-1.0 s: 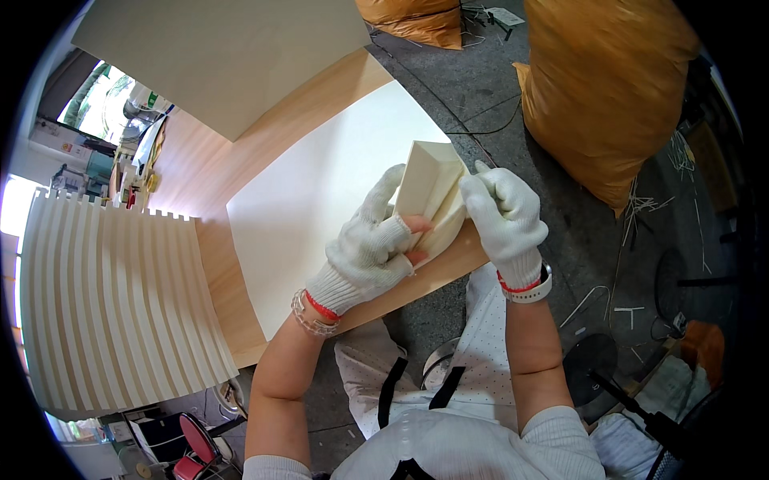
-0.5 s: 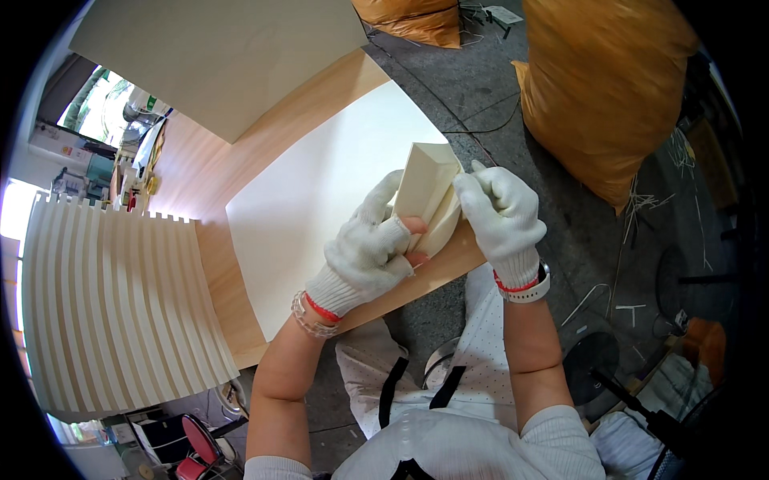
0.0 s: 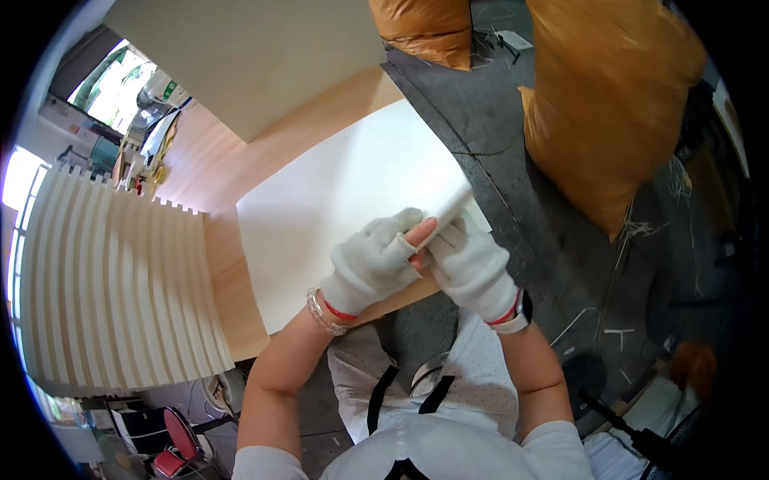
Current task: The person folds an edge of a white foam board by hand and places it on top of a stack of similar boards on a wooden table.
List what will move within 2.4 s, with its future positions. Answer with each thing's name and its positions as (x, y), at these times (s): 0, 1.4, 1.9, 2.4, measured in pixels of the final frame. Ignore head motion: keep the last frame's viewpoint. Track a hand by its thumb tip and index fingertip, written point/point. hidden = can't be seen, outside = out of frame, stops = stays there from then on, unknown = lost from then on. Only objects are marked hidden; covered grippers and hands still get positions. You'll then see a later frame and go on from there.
bundle of white board sheets: (348, 198) hidden hidden (30, 310)
right hand: (444, 252)/(440, 240) (59, 184)/(84, 140) (25, 256)/(32, 242) (53, 360)/(33, 301)

